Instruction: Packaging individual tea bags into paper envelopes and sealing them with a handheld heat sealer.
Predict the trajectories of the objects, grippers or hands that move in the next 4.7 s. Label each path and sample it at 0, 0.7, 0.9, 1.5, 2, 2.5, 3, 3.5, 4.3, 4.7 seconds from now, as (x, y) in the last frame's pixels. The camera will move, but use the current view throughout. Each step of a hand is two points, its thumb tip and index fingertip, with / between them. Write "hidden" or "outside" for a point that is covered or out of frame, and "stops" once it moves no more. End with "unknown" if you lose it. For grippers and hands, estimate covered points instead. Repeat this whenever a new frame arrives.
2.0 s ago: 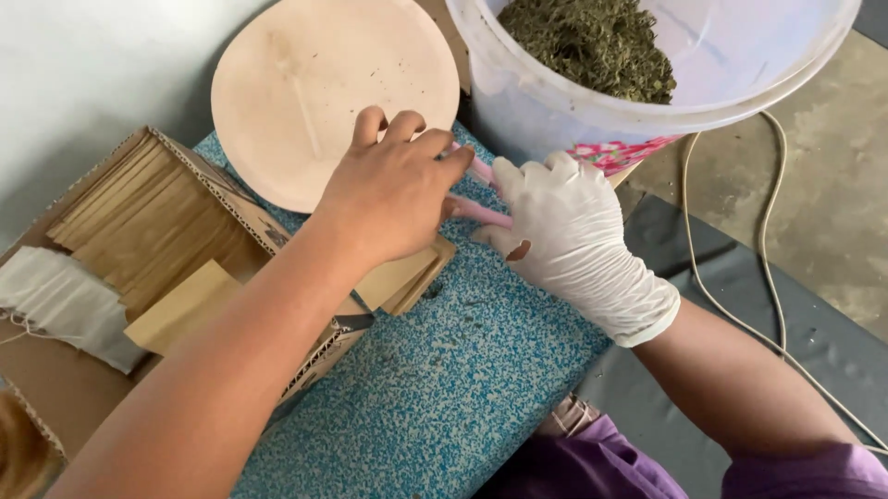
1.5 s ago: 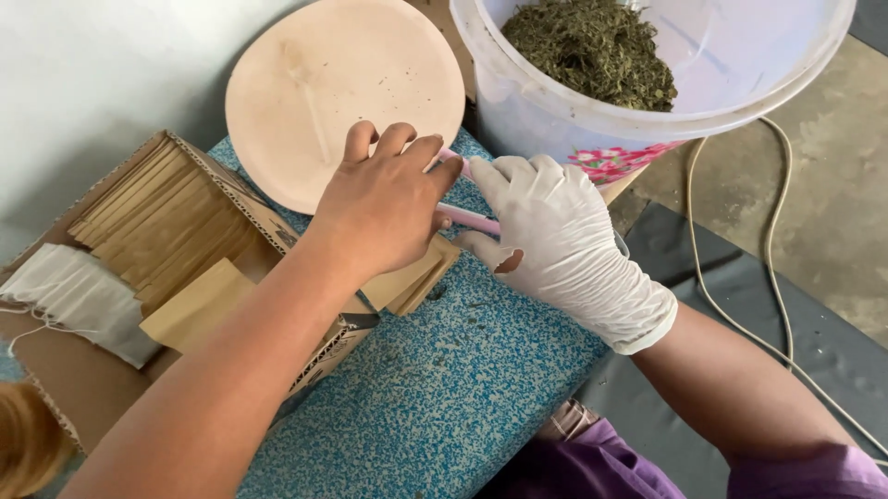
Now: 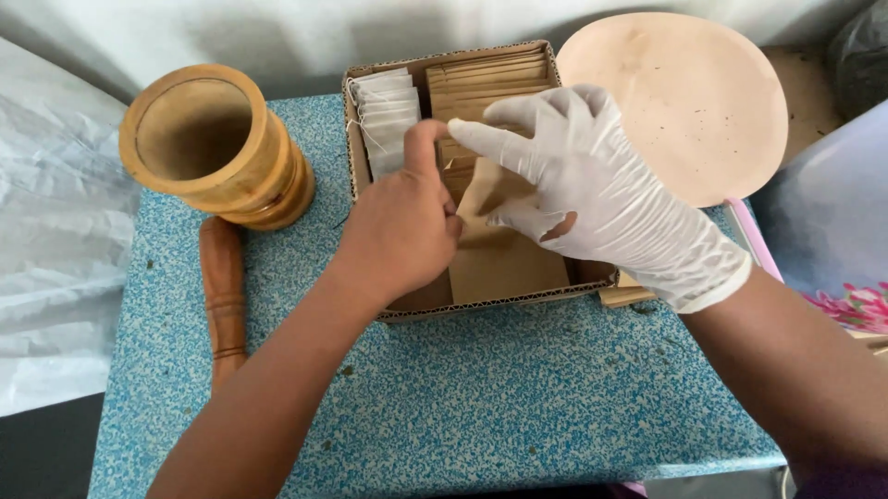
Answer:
brown paper envelope: (488, 194) (519, 205) (511, 204) (511, 204) (511, 204) (511, 204) hidden hidden hidden hidden
brown paper envelope: (506, 272) (506, 272) (506, 272) (502, 266) (492, 239) (496, 223) (494, 236) (493, 215) (492, 206) (498, 215)
left hand: (456, 224)/(445, 136) (474, 195)/(463, 187) (468, 216)/(449, 183) (457, 282)/(451, 259) (453, 230)/(435, 210) (464, 228)/(434, 171) (477, 239)/(445, 136) (458, 213)/(457, 130) (434, 217)/(466, 137) (471, 227)/(463, 133)
right hand: (527, 189)/(462, 126) (556, 184)/(573, 179) (554, 192)/(555, 149) (538, 266)/(511, 253) (523, 214)/(498, 214) (524, 198)/(529, 193) (523, 241)/(489, 136) (527, 223)/(519, 146) (522, 228)/(509, 111) (533, 243)/(539, 129)

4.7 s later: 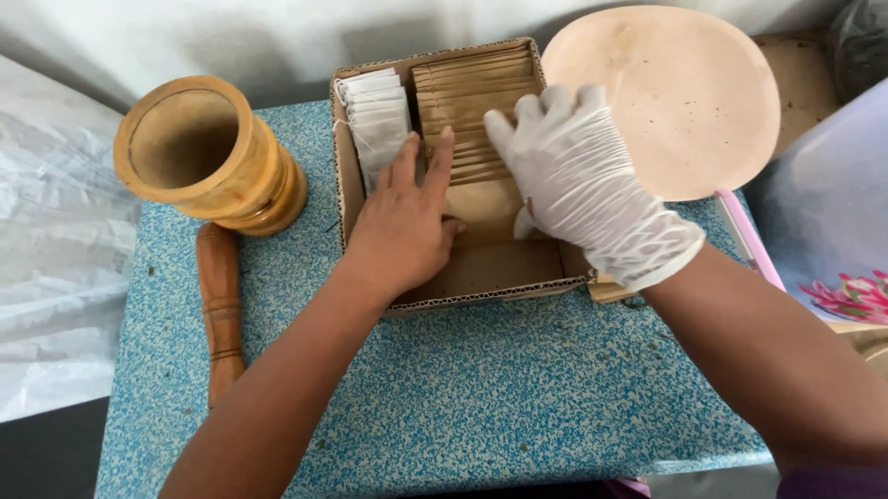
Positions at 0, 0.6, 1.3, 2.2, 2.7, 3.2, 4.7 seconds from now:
white tea bag: (382, 157) (382, 157) (382, 157) (382, 157) (382, 157) (386, 133) (436, 137)
brown paper envelope: (486, 212) (487, 216) (484, 209) (509, 210) stops
left hand: (461, 225)/(448, 132) (467, 242)/(452, 129) (477, 223)/(421, 129) (433, 217)/(431, 139) (359, 147)/(367, 129) (371, 99)/(366, 99) (408, 116)/(392, 114)
right hand: (523, 240)/(523, 126) (522, 235)/(512, 136) (525, 221)/(504, 126) (508, 245)/(498, 124) (411, 181)/(396, 117) (406, 127)/(406, 122) (451, 118)/(411, 52)

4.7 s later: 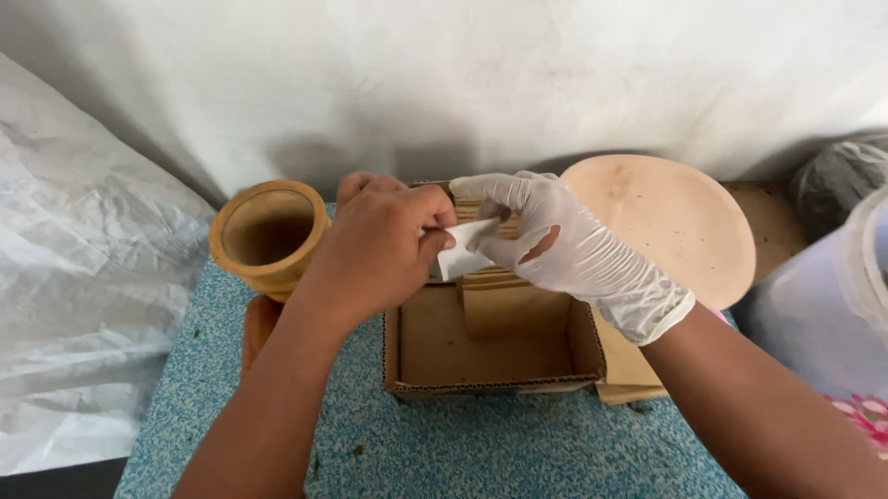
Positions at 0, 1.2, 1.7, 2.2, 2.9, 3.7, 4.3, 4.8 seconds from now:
pink handheld heat sealer: (733, 355) (733, 355) (733, 355) (733, 355) (753, 370) (777, 389) (579, 265) (537, 264)
white tea bag: (466, 249) (498, 322) stops
left hand: (450, 236)/(438, 233) (484, 312)/(477, 295) (540, 335)/(508, 241) (525, 331)/(486, 244) (653, 345)/(654, 285) (728, 339)/(755, 337) (521, 296)/(530, 241) (479, 320)/(464, 304)
right hand: (481, 237)/(455, 189) (525, 305)/(500, 253) (549, 311)/(514, 272) (520, 319)/(505, 270) (688, 331)/(695, 285) (750, 401)/(764, 347) (594, 289)/(586, 240) (542, 278)/(541, 243)

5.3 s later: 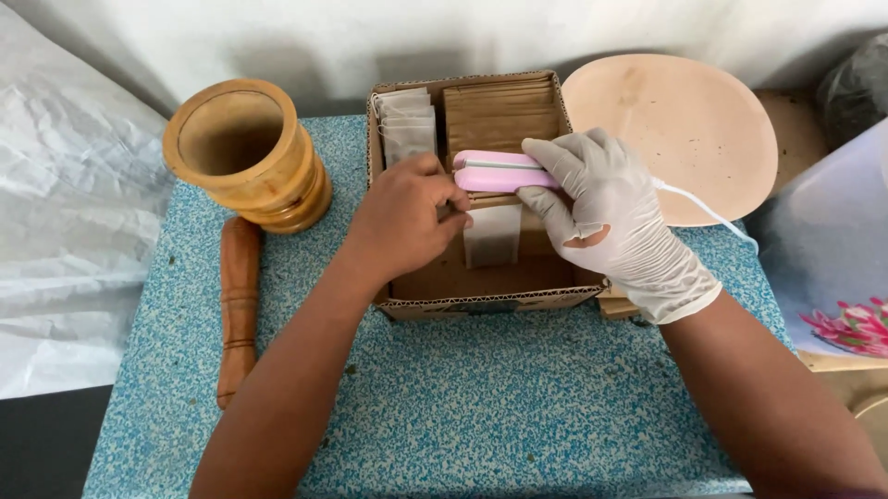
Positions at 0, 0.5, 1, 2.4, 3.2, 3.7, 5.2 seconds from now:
pink handheld heat sealer: (524, 172) (524, 162) (519, 165) (515, 168) (514, 169) (503, 175) (491, 154)
white tea bag: (491, 236) (483, 214) (472, 197) (477, 199) (480, 200) (455, 204) (445, 186)
left hand: (471, 225)/(462, 215) (457, 194)/(452, 196) (454, 179)/(407, 171) (464, 194)/(418, 173) (478, 204)/(457, 138) (452, 180)/(449, 154) (438, 144)/(437, 134)
right hand: (525, 186)/(530, 142) (533, 180)/(540, 130) (527, 180)/(530, 133) (523, 182)/(524, 136) (522, 181)/(522, 138) (496, 200)/(514, 133) (492, 176)/(492, 154)

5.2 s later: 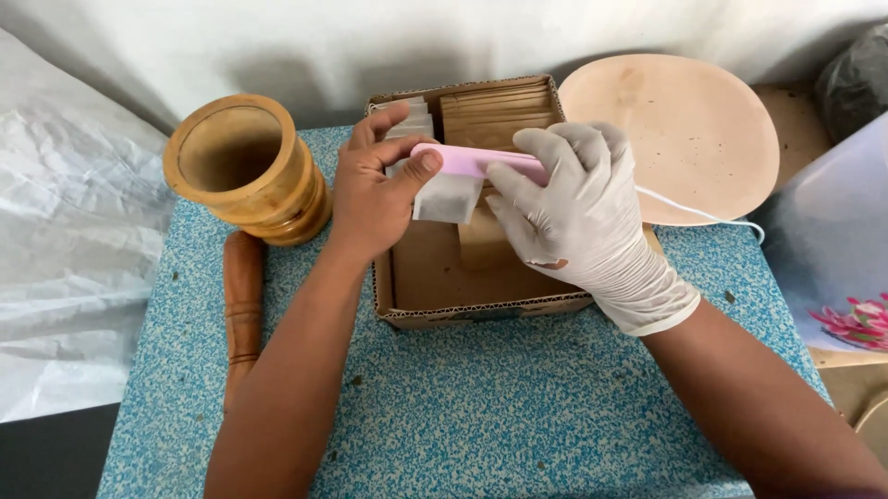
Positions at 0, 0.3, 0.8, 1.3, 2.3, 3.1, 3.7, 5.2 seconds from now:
right hand: (494, 184)/(493, 163) (493, 192)/(490, 165) (490, 203)/(496, 175) (491, 206)/(502, 181) (491, 215)/(490, 158) (495, 214)/(491, 158) (499, 213)/(490, 163) (492, 203)/(498, 149)

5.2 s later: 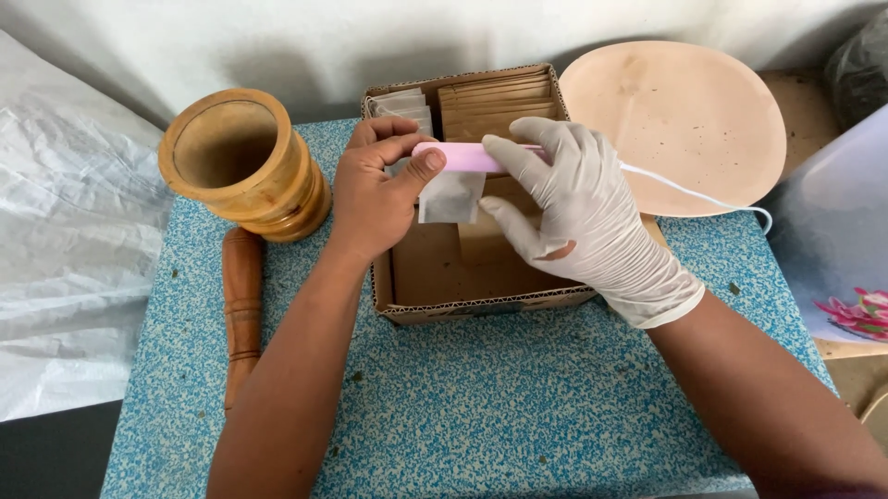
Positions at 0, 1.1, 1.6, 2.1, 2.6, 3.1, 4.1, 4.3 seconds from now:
right hand: (490, 195)/(495, 140) (511, 164)/(502, 132) stops

